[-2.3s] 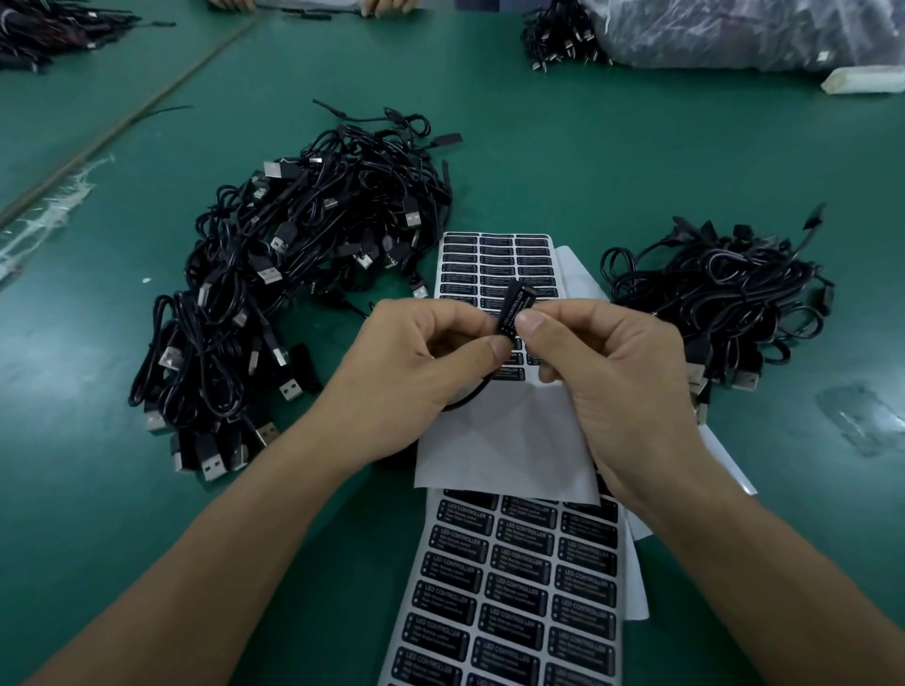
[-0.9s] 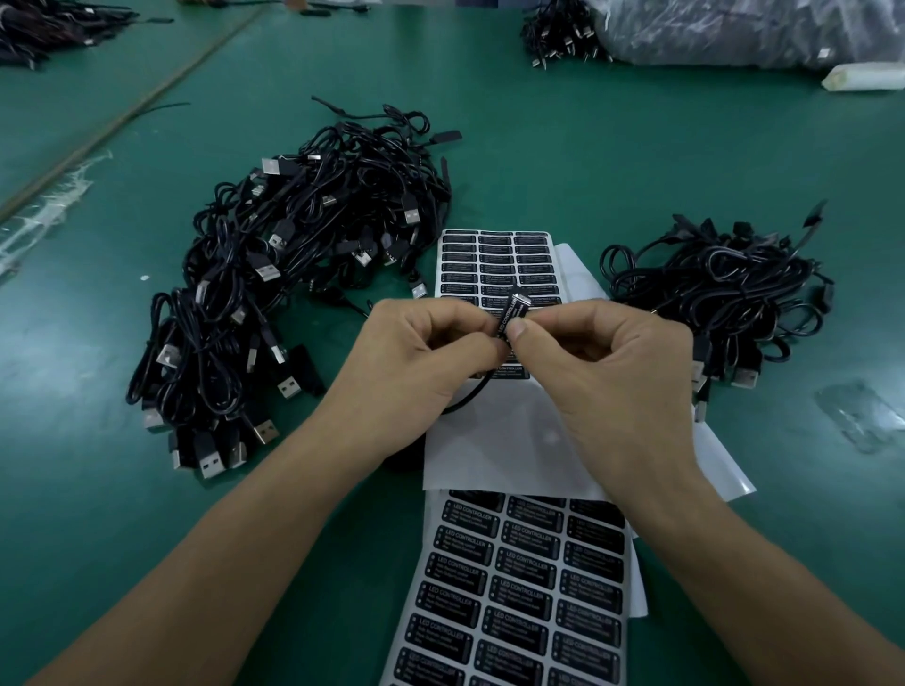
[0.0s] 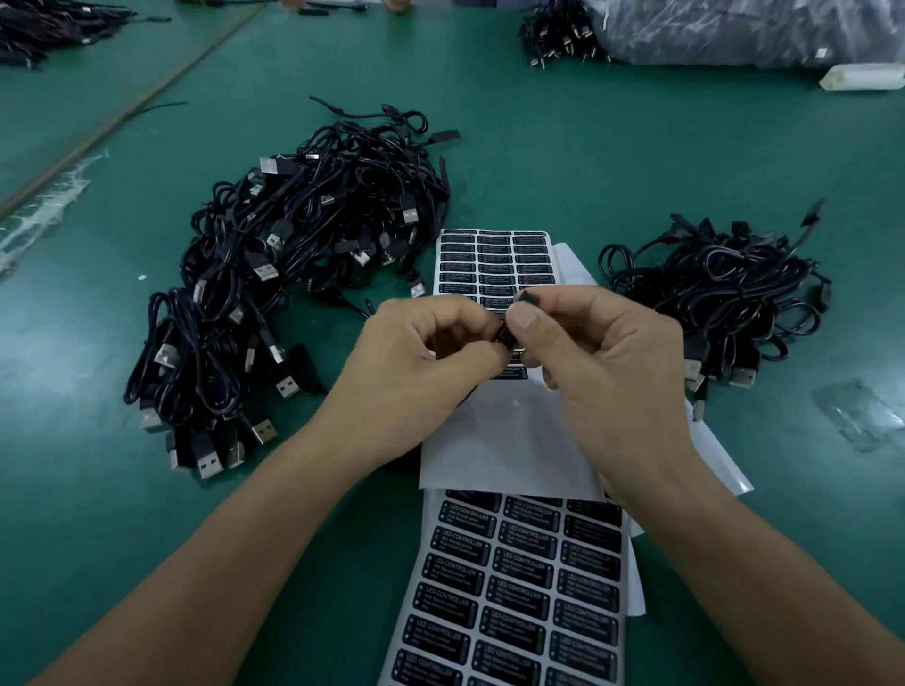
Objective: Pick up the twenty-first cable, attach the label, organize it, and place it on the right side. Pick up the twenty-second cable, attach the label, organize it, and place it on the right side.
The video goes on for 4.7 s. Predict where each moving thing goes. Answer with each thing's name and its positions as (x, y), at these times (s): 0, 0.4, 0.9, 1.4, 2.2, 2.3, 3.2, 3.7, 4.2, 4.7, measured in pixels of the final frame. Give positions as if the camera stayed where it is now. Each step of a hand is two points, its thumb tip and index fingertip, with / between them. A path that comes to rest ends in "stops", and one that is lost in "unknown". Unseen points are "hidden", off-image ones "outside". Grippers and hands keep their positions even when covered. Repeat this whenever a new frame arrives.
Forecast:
black USB cable: (502, 339) (497, 324) (501, 303) (534, 304) (608, 306) (544, 311) (603, 257) (661, 278) hidden hidden
black USB cable: hidden hidden hidden (449, 471) (449, 471) (449, 471) (449, 471) (449, 471) (449, 471) (412, 396)
partly used sheet of black labels: (503, 375) (503, 375) (503, 375) (514, 339) (641, 328) (582, 328) (510, 377) stops
small black label: (518, 311) (507, 310) (520, 287) (660, 225) (748, 128) (673, 134) (787, 111) hidden hidden hidden
left hand: (509, 347)/(504, 359) (510, 331)/(520, 334) (519, 299)/(514, 301) (401, 231)/(451, 274) (368, 240)/(387, 299) (384, 243)/(410, 301) (405, 250)/(456, 311) (380, 262)/(423, 314) (342, 234)/(400, 304) (244, 178)/(329, 258)
right hand: (508, 312)/(512, 300) (532, 289)/(508, 306) (439, 374)/(450, 355) (535, 271)/(545, 211) (690, 183)/(693, 165) (620, 196)/(617, 174) (687, 132)/(676, 140) (771, 162)/(762, 239) (389, 345)/(435, 362) (351, 360)/(397, 393)

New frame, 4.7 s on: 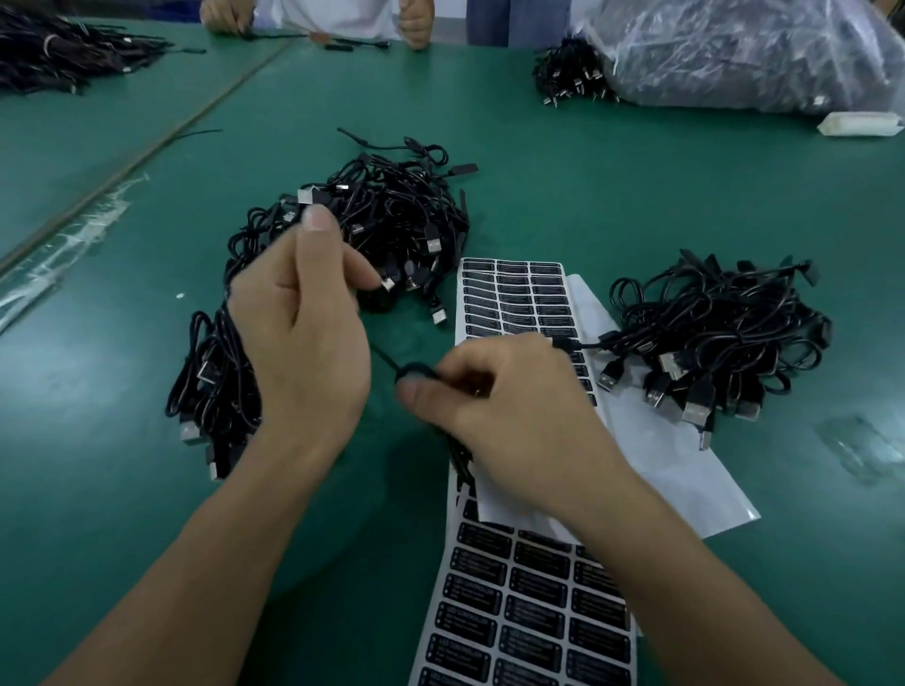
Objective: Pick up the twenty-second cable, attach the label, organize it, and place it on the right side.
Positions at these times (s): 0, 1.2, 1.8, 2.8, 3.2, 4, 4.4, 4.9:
black USB cable: (445, 417) (410, 374) (379, 461) (379, 523) (376, 519) (376, 524) (378, 525) (384, 526)
partly used sheet of black labels: (526, 382) (526, 382) (526, 382) (529, 401) (511, 399) (509, 394) stops
left hand: (305, 215)/(374, 287) (360, 284)/(366, 245) (413, 266)/(430, 300) (548, 396)/(490, 369) (517, 405)/(463, 363) (518, 403)/(459, 376) (515, 399)/(465, 377) (502, 393)/(453, 375)
right hand: (392, 382)/(431, 413) (472, 405)/(470, 437) (530, 373)/(549, 356) (524, 389)/(550, 313) (532, 362)/(539, 321) (524, 394)/(523, 332) stops

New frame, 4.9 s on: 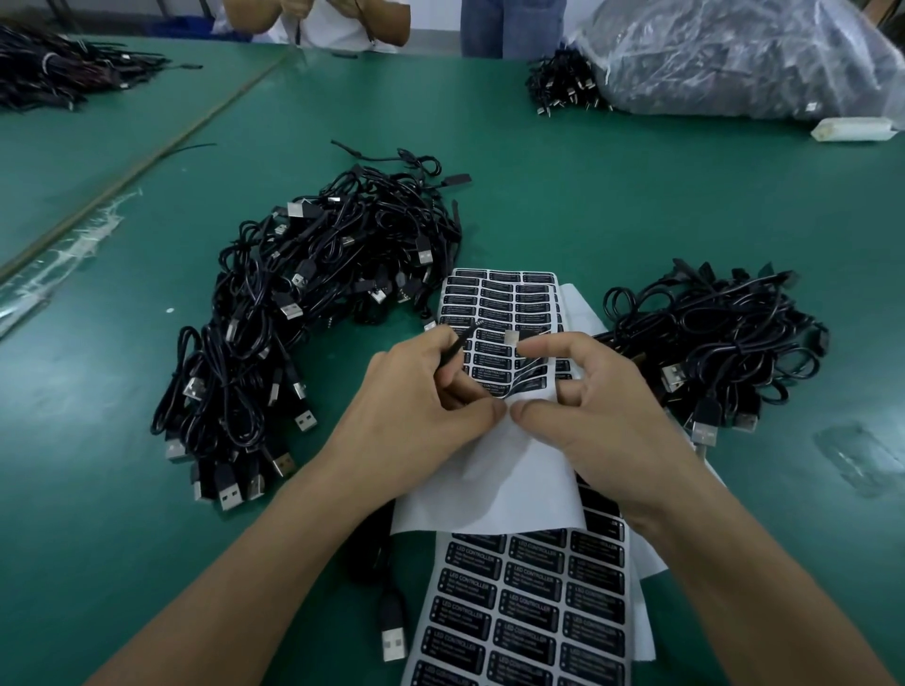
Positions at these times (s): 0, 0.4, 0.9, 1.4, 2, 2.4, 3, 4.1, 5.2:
black USB cable: (372, 545) (371, 544) (379, 511) (386, 521) (389, 524) (390, 520) (394, 520) (418, 502) (435, 496)
partly used sheet of black labels: (498, 403) (497, 405) (499, 420) (516, 424) stops
small black label: hidden hidden (467, 378) (484, 373) (503, 355) (503, 360) (515, 326) (507, 339) (508, 343)
left hand: (493, 406)/(441, 388) (492, 407)/(437, 391) (440, 360)/(388, 353) (467, 362)/(404, 359) (488, 371)/(428, 357) (482, 377)/(426, 359) (464, 338)/(474, 365) (501, 369)/(519, 376) (510, 381)/(519, 397)
right hand: (515, 408)/(512, 346) (505, 406)/(514, 359) (515, 421)/(532, 364) (474, 395)/(496, 392) (505, 363)/(500, 370) (500, 359)/(499, 358) (511, 338)/(512, 340) (509, 346)/(507, 344) (513, 344)/(509, 349)

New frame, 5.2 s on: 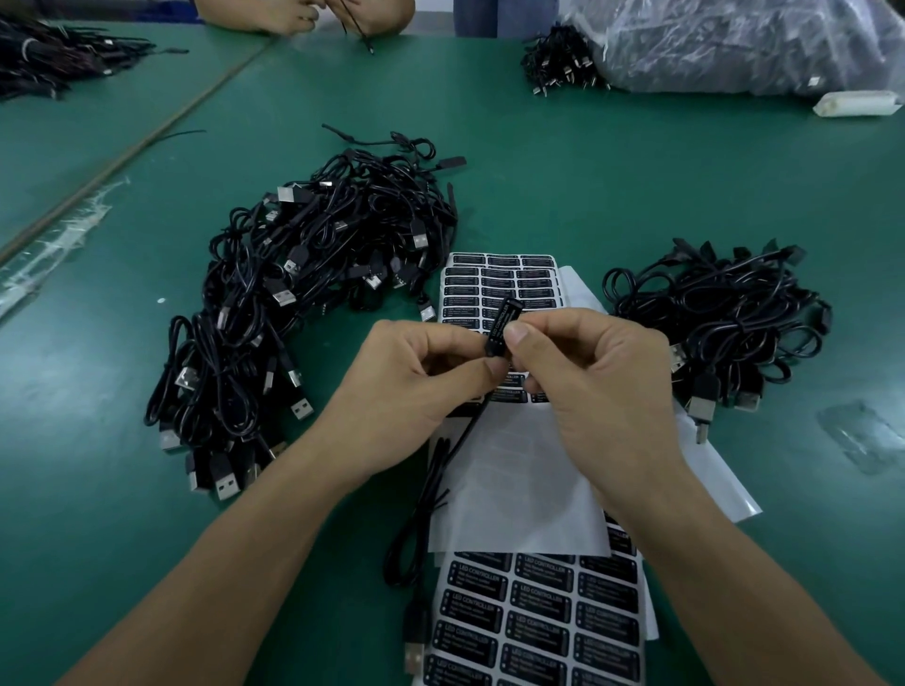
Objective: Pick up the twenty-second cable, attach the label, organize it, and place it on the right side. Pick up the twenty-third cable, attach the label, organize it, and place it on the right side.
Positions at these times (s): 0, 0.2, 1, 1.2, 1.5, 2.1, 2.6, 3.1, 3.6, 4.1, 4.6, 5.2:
black USB cable: (431, 481) (432, 482) (436, 480) (437, 480) (436, 483) (432, 487) (431, 487) (423, 488) (430, 432) (506, 364) (726, 315) hidden
small black label: (503, 325) (503, 325) (504, 323) (503, 324) (504, 322) (504, 321) (511, 316) (502, 315) (411, 249) (543, 184) hidden hidden
left hand: (506, 364)/(515, 380) (506, 362)/(506, 381) (506, 360)/(510, 378) (508, 358)/(500, 380) (495, 347)/(509, 377) (487, 350)/(503, 370) (498, 347)/(504, 372) (507, 335)/(498, 364) (419, 260)/(427, 255) (339, 250)/(394, 284) (397, 298)/(405, 330) (391, 297)/(389, 299)
right hand: (508, 326)/(504, 330) (504, 324)/(504, 326) (506, 324)/(501, 328) (505, 324)/(500, 326) (504, 328)/(501, 333) (496, 330)/(522, 317) (495, 327)/(505, 299) (530, 298)/(502, 325) (418, 423)/(427, 413) (497, 327)/(495, 321) (793, 225)/(784, 247) (453, 377)/(450, 391)

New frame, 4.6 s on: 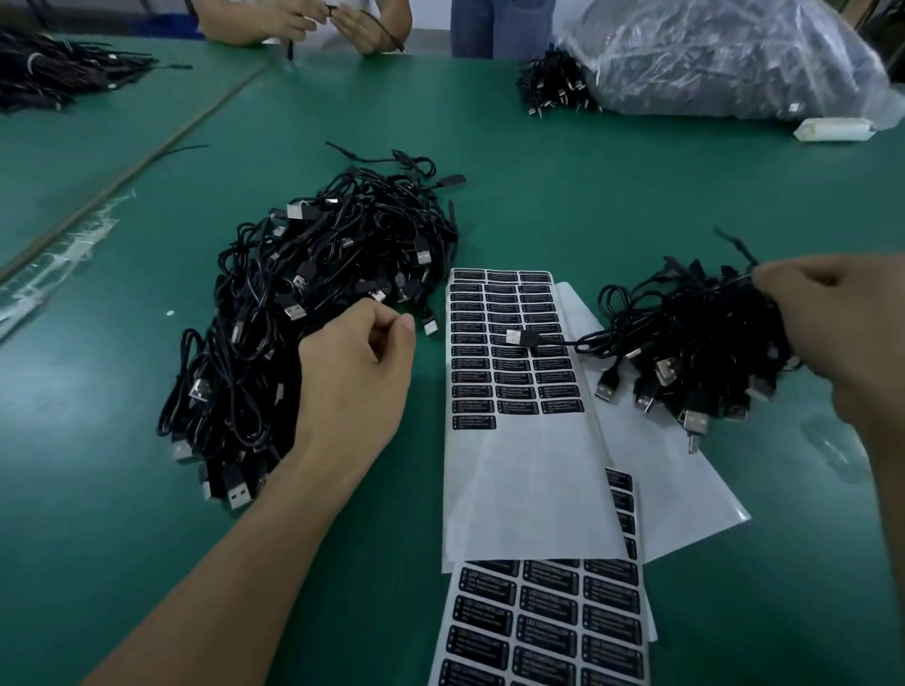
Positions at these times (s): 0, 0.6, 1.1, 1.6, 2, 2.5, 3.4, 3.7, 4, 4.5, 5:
black USB cable: hidden hidden hidden (419, 335) (439, 338) (477, 340) (448, 345) (439, 333) (439, 337) stops
partly used sheet of black labels: (519, 416) (519, 416) (519, 416) (519, 416) (519, 416) (519, 416) (527, 417) (517, 406) (508, 404) stops
small black label: (474, 421) (474, 421) (474, 421) (474, 421) (474, 421) (474, 421) (494, 424) (481, 414) hidden hidden hidden
left hand: (403, 313)/(410, 345) (397, 313)/(395, 315) (302, 326)/(292, 294) (455, 322)/(449, 280) (420, 349)/(460, 317) (473, 342)/(461, 329) (518, 431)/(447, 383) (502, 423)/(433, 377) (501, 425)/(481, 377) (508, 423)/(488, 381) (475, 411)/(445, 389)
right hand: (774, 250)/(767, 269) (457, 391)/(454, 404) (453, 393)/(447, 403) (462, 386)/(454, 398) (506, 336)/(514, 293) (512, 340)/(502, 326) (515, 397)/(544, 337) (513, 373)/(550, 308) (518, 411)/(514, 307) (513, 399)/(504, 321) (508, 392)/(500, 330)

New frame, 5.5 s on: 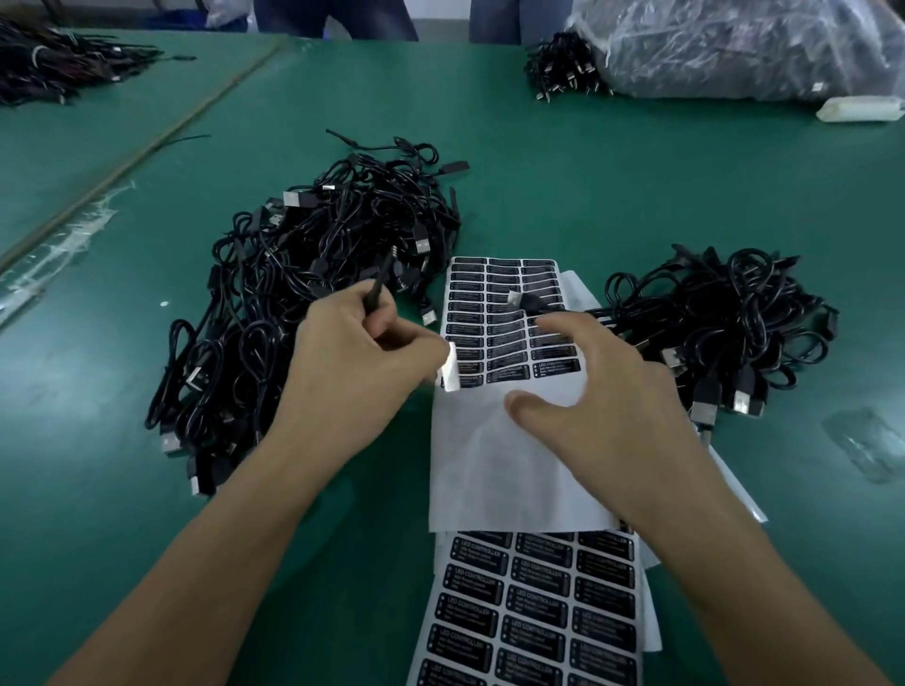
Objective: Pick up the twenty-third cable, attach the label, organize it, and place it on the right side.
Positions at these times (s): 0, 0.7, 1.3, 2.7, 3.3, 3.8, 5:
black USB cable: (376, 294) (409, 310) (411, 312) (485, 343) (498, 338) stops
small black label: (450, 366) (485, 368) (492, 343) (504, 325) stops
left hand: (429, 354)/(377, 342) (476, 358)/(400, 349) (475, 369)/(406, 352) (487, 347)/(508, 364) (493, 359)/(509, 361) stops
right hand: (507, 386)/(533, 303) (465, 384)/(477, 386) (496, 350)/(488, 358) (505, 333)/(499, 333) (509, 331)/(505, 334) (506, 334)/(503, 342) (509, 337)/(506, 343)

